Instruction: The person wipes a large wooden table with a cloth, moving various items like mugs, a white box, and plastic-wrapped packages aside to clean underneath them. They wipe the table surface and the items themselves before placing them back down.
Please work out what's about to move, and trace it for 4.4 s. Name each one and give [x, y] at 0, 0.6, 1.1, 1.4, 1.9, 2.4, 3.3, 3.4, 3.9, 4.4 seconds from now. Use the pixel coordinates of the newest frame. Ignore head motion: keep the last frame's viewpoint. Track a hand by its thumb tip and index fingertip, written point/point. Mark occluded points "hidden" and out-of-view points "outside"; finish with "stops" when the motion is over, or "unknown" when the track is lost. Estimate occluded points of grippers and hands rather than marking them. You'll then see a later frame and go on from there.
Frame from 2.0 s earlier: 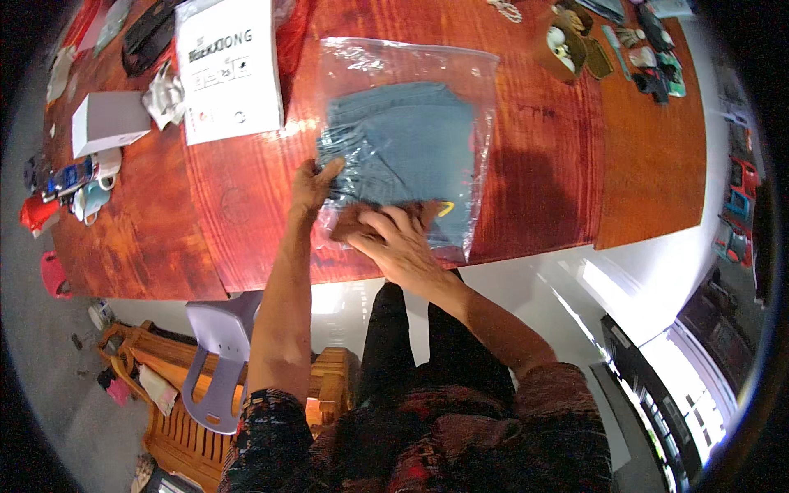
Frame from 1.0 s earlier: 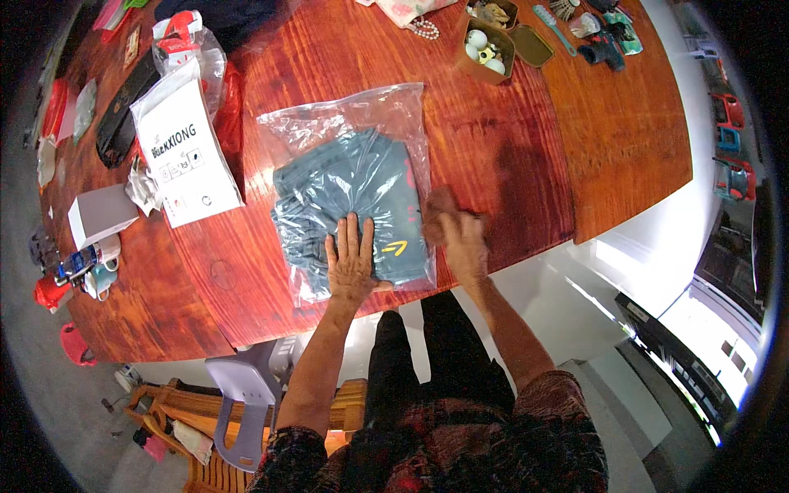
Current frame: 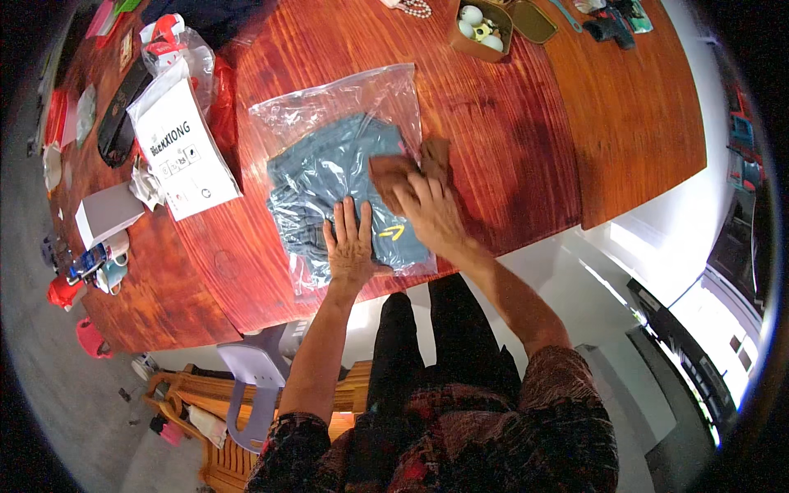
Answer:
clear plastic bag with blue-grey garment: [343, 182] [341, 194] [344, 196] [346, 189] [350, 175] [338, 184] [341, 184] [347, 179] [340, 190] [319, 214]
brown cloth: [409, 173] [403, 238] [353, 282] [344, 263] [284, 193] [335, 99] [408, 89] [451, 76] [457, 86] [360, 37]
left hand: [390, 272]/[365, 202] [309, 253]/[269, 243] [299, 247]/[308, 252] [299, 245]/[304, 248] [340, 221]/[291, 202] [347, 225]/[290, 204] [338, 228]/[280, 209] [332, 227]/[274, 211] [315, 234]/[303, 217] [306, 265]/[299, 255]
right hand: [415, 206]/[404, 181] [409, 267]/[403, 239] [347, 307]/[329, 298] [344, 290]/[326, 280] [306, 208]/[281, 200] [336, 128]/[315, 112] [419, 114]/[406, 95] [451, 104]/[445, 78] [452, 116]/[448, 84] [375, 55]/[361, 37]

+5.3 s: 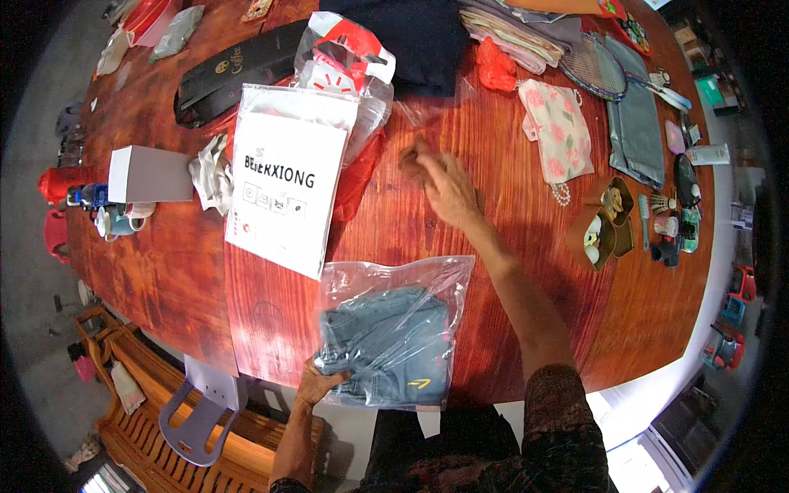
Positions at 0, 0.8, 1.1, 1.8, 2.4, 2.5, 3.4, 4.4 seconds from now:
clear plastic bag with blue-grey garment: [388, 335] [336, 359] [332, 358] [399, 277] [450, 198] [445, 196] [444, 187] [444, 187]
brown cloth: [419, 164] [502, 176] [452, 262] [499, 308] [536, 285] [532, 284] [549, 274] [569, 320]
left hand: [349, 374]/[344, 356] [308, 411]/[294, 384] [304, 408]/[300, 392] [364, 350]/[363, 314] [429, 213]/[422, 187] [412, 198]/[396, 168] [479, 280]/[508, 255] [419, 339]/[371, 279]
right hand: [427, 188]/[418, 159] [496, 204]/[497, 192] [436, 297]/[431, 287] [505, 330]/[515, 312] [530, 310]/[547, 286] [522, 306]/[537, 282] [549, 293]/[559, 272] [551, 337]/[570, 325]

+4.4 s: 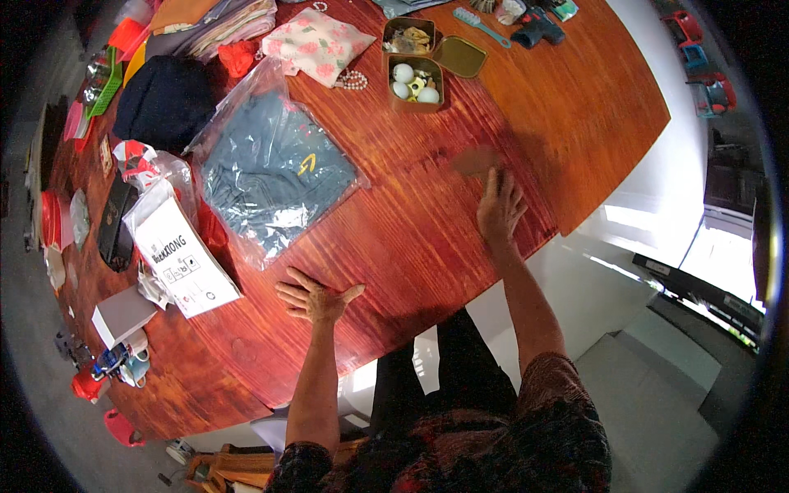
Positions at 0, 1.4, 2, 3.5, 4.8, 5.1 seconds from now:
brown cloth: [483, 169] [434, 190] [364, 122] [336, 349] [470, 125] [488, 184]
square tin of small balls: [415, 85] [415, 85] [415, 85] [415, 85] [415, 85] [413, 109]
left hand: [363, 289]/[287, 272] [354, 289]/[281, 278] [363, 290]/[288, 282] [303, 345]/[279, 365] [399, 115]/[359, 122] [397, 143]/[369, 131]
right hand: [482, 197]/[488, 171] [440, 216]/[434, 187] [350, 137]/[334, 119] [339, 364]/[325, 356] [495, 147]/[482, 122] [508, 197]/[493, 180]

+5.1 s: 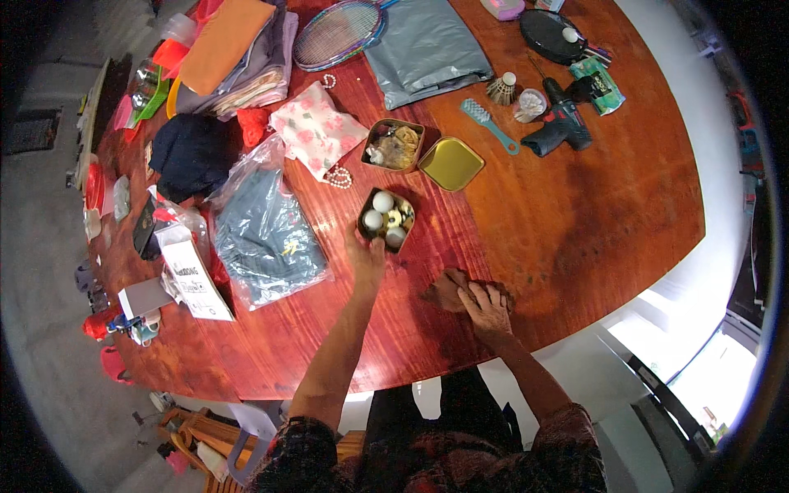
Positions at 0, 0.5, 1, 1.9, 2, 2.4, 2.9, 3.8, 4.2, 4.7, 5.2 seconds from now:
brown cloth: [456, 291] [456, 285] [456, 283] [474, 246] [473, 246] [472, 247] [492, 247] [257, 432] [232, 463] [271, 458] outside
square tin of small balls: [386, 219] [380, 279] [384, 274] [377, 280] [380, 278] [379, 284] [379, 284] [379, 284] [379, 284] hidden hidden
square tin of dried pieces: [393, 145] [393, 145] [393, 145] [393, 145] [393, 145] [393, 145] [389, 188] [270, 442] [267, 490] [244, 464] outside
left hand: [375, 240]/[355, 220] [374, 294]/[360, 275] [379, 275]/[375, 250] [384, 298]/[373, 277] [386, 296]/[372, 274] [382, 167]/[365, 166] [358, 200]/[360, 190] [259, 394]/[249, 369] [257, 442]/[225, 407] [235, 431]/[221, 394] [254, 481]/[248, 436]
right hand: [472, 307]/[461, 289] [473, 305]/[463, 285] [474, 302]/[463, 283] [491, 266]/[486, 245] [492, 266]/[487, 245] [488, 263]/[485, 243] [490, 252]/[493, 235] [283, 447]/[260, 429] [249, 472]/[224, 455] [271, 472]/[269, 439] outside

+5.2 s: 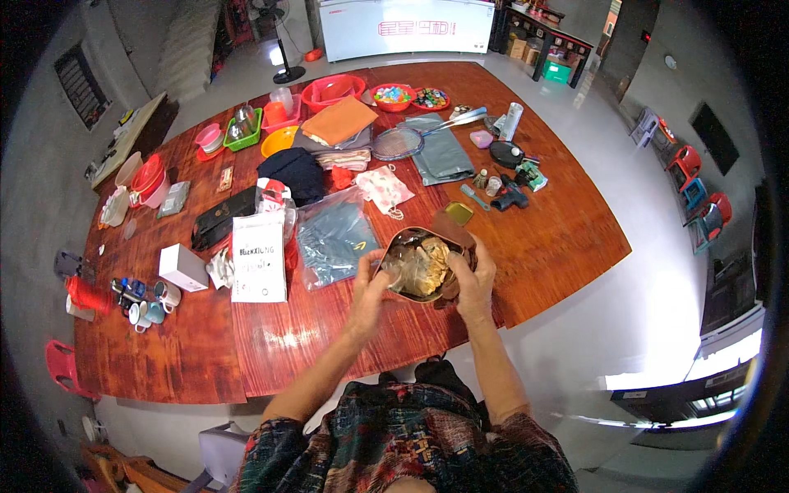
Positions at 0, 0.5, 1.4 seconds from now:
brown cloth: [454, 244] [425, 246] [430, 274]
square tin of dried pieces: [419, 264] [396, 260] [399, 259]
left hand: [392, 268]/[386, 250] [365, 247]/[383, 239] [366, 248]/[383, 244]
right hand: [452, 254]/[456, 233] [425, 249]/[429, 233] [428, 235]/[408, 229]

